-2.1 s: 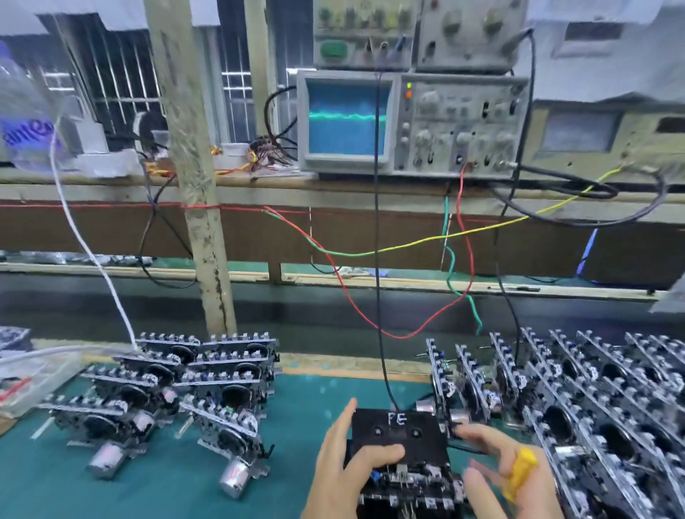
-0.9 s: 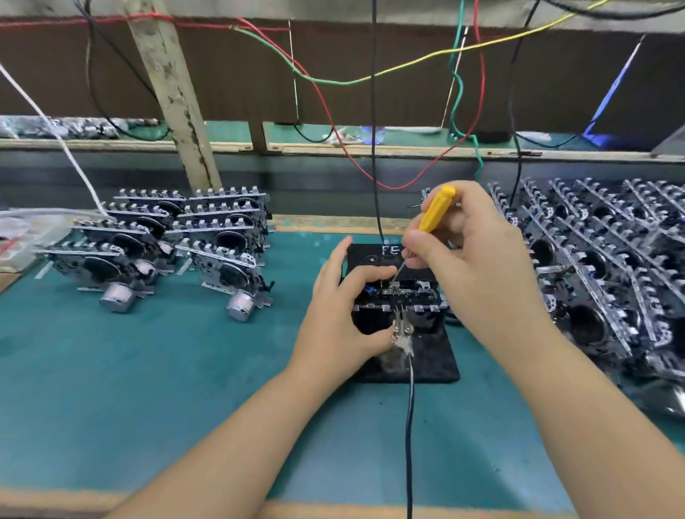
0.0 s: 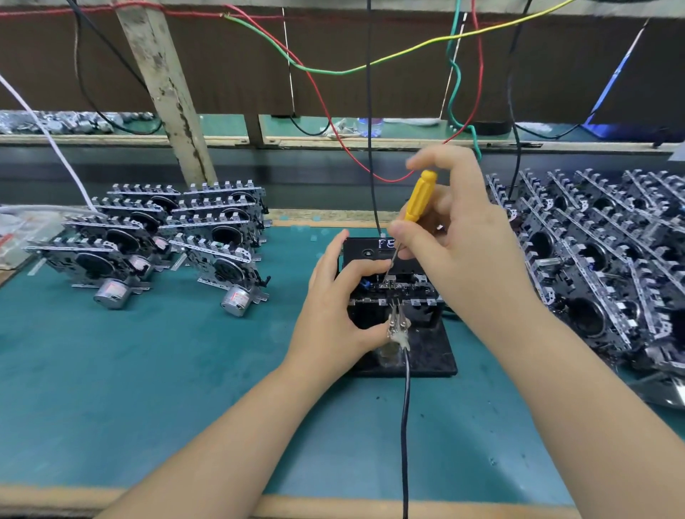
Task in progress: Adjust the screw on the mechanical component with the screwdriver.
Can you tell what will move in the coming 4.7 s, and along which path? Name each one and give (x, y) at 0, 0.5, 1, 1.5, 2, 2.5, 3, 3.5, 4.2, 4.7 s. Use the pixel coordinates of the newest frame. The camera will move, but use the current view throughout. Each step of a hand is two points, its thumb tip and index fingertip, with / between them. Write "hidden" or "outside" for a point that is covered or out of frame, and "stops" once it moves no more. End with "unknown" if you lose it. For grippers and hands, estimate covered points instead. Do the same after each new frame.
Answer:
yellow-handled screwdriver: (414, 211) (404, 211) (419, 206) (416, 209) (419, 211) (416, 209) (417, 209) (412, 205) (407, 199) (401, 196)
right hand: (398, 223)/(408, 176) (395, 207)/(396, 187) (403, 214)/(409, 177) (400, 217)/(411, 187) (403, 214)/(416, 188) (400, 212)/(413, 185) (398, 214)/(412, 189) (389, 212)/(407, 183) (386, 205)/(394, 175) (372, 207)/(374, 169)

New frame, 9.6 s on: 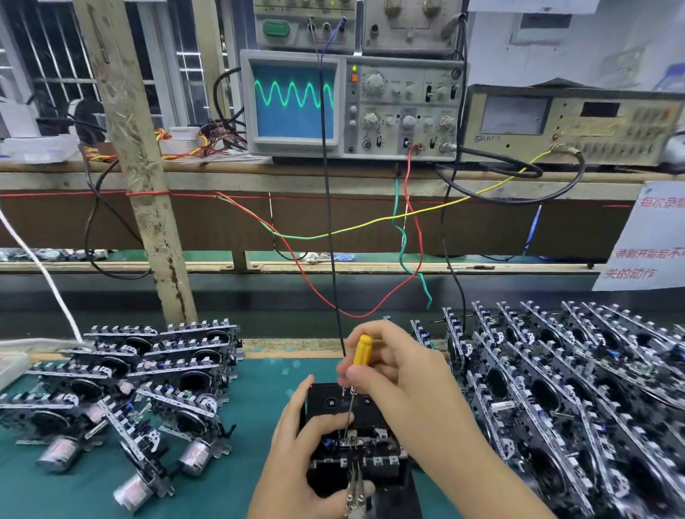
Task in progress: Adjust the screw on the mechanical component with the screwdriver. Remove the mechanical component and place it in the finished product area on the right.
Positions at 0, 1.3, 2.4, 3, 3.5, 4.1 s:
yellow-handled screwdriver: (360, 362) (418, 431) (419, 424) (391, 436) (453, 362) outside
black cassette marked FE: (346, 405) (346, 405) (361, 403) (241, 502) outside outside
metal cassette deck mechanism: (356, 447) (356, 447) (362, 444) (347, 430) (380, 379) outside
metal test probe with black cable: (355, 493) (349, 494) outside stops
left hand: (380, 499)/(356, 417) (369, 494)/(361, 427) (371, 425)/(356, 394) outside/(238, 490) (321, 422)/(346, 388) outside
right hand: (354, 370)/(345, 350) (383, 467)/(387, 417) (378, 465)/(391, 396) (380, 470)/(369, 430) (400, 398)/(454, 381) outside

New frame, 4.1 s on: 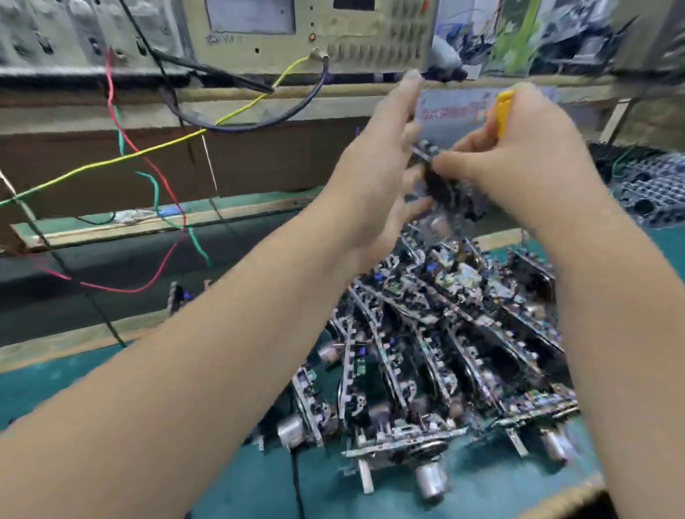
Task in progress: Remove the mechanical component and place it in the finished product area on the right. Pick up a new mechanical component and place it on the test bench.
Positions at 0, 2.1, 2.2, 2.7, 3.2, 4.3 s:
yellow-handled screwdriver: (503, 113) outside outside outside outside (114, 427)
metal cassette deck mechanism: outside outside outside outside outside (65, 441)
left hand: (427, 90)/(446, 122) outside outside outside outside outside
right hand: (431, 161)/(476, 134) outside outside outside outside (132, 463)/(50, 458)

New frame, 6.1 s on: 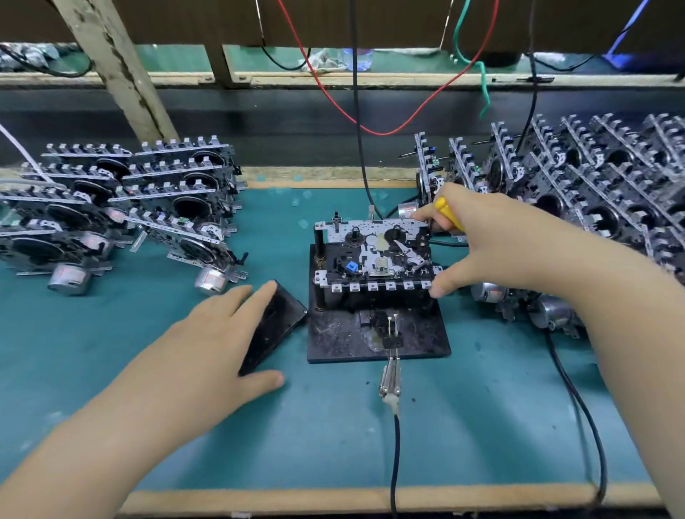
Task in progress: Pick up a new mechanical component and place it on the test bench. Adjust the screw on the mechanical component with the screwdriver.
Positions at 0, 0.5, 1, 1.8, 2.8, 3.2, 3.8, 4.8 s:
yellow-handled screwdriver: (448, 213) (453, 215) (449, 212) (475, 237) (478, 252) (493, 231) (530, 183) (421, 192)
black cassette marked FE: (270, 324) (251, 314) (249, 307) (384, 231) (376, 231) stops
metal cassette deck mechanism: (375, 258) (377, 258) (377, 258) (384, 272) stops
metal test probe with black cable: (391, 380) (391, 380) (391, 380) (391, 380) (390, 322) (389, 319) (388, 315) (391, 322)
left hand: (293, 362)/(273, 264) (249, 352)/(257, 296) (250, 324)/(253, 286) (368, 287)/(384, 237) (388, 310)/(381, 256) unknown
right hand: (425, 298)/(449, 232) (423, 302)/(443, 235) (426, 301)/(447, 234) (435, 249)/(463, 242) (440, 249)/(465, 257) unknown

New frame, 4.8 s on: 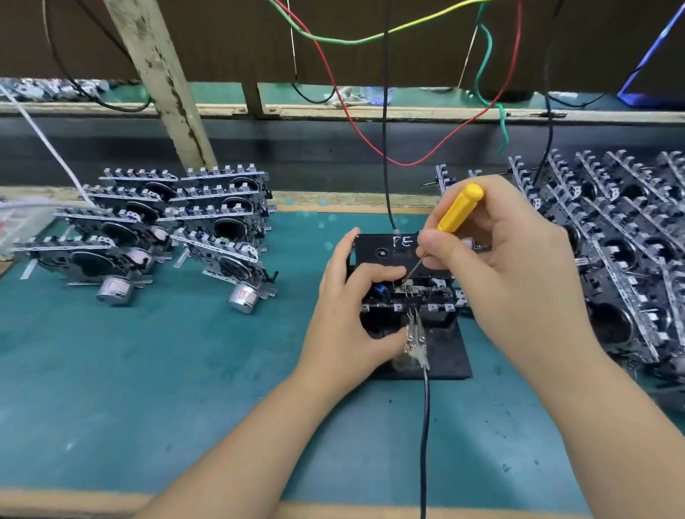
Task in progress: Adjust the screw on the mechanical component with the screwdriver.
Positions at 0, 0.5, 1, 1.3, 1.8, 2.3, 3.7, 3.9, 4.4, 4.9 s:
yellow-handled screwdriver: (449, 223) (452, 221) (439, 206) (437, 209) (438, 208) (425, 212) (477, 285) stops
metal test probe with black cable: (416, 341) (415, 338) (414, 339) (413, 340) (414, 339) hidden (403, 335) (407, 337) (400, 333) (409, 338)
left hand: (409, 328)/(404, 274) (413, 328)/(406, 274) (415, 328)/(411, 274) (412, 330)/(410, 276) (413, 328)/(411, 276) (396, 317)/(380, 242) (420, 345)/(410, 281) (427, 350)/(412, 281) (412, 340)/(410, 281) (427, 355)/(414, 279)
right hand: (425, 235)/(434, 221) (427, 235)/(439, 220) (422, 215)/(416, 178) (408, 219)/(430, 183) (418, 221)/(427, 185) (406, 221)/(396, 202) (439, 316)/(446, 263) stops

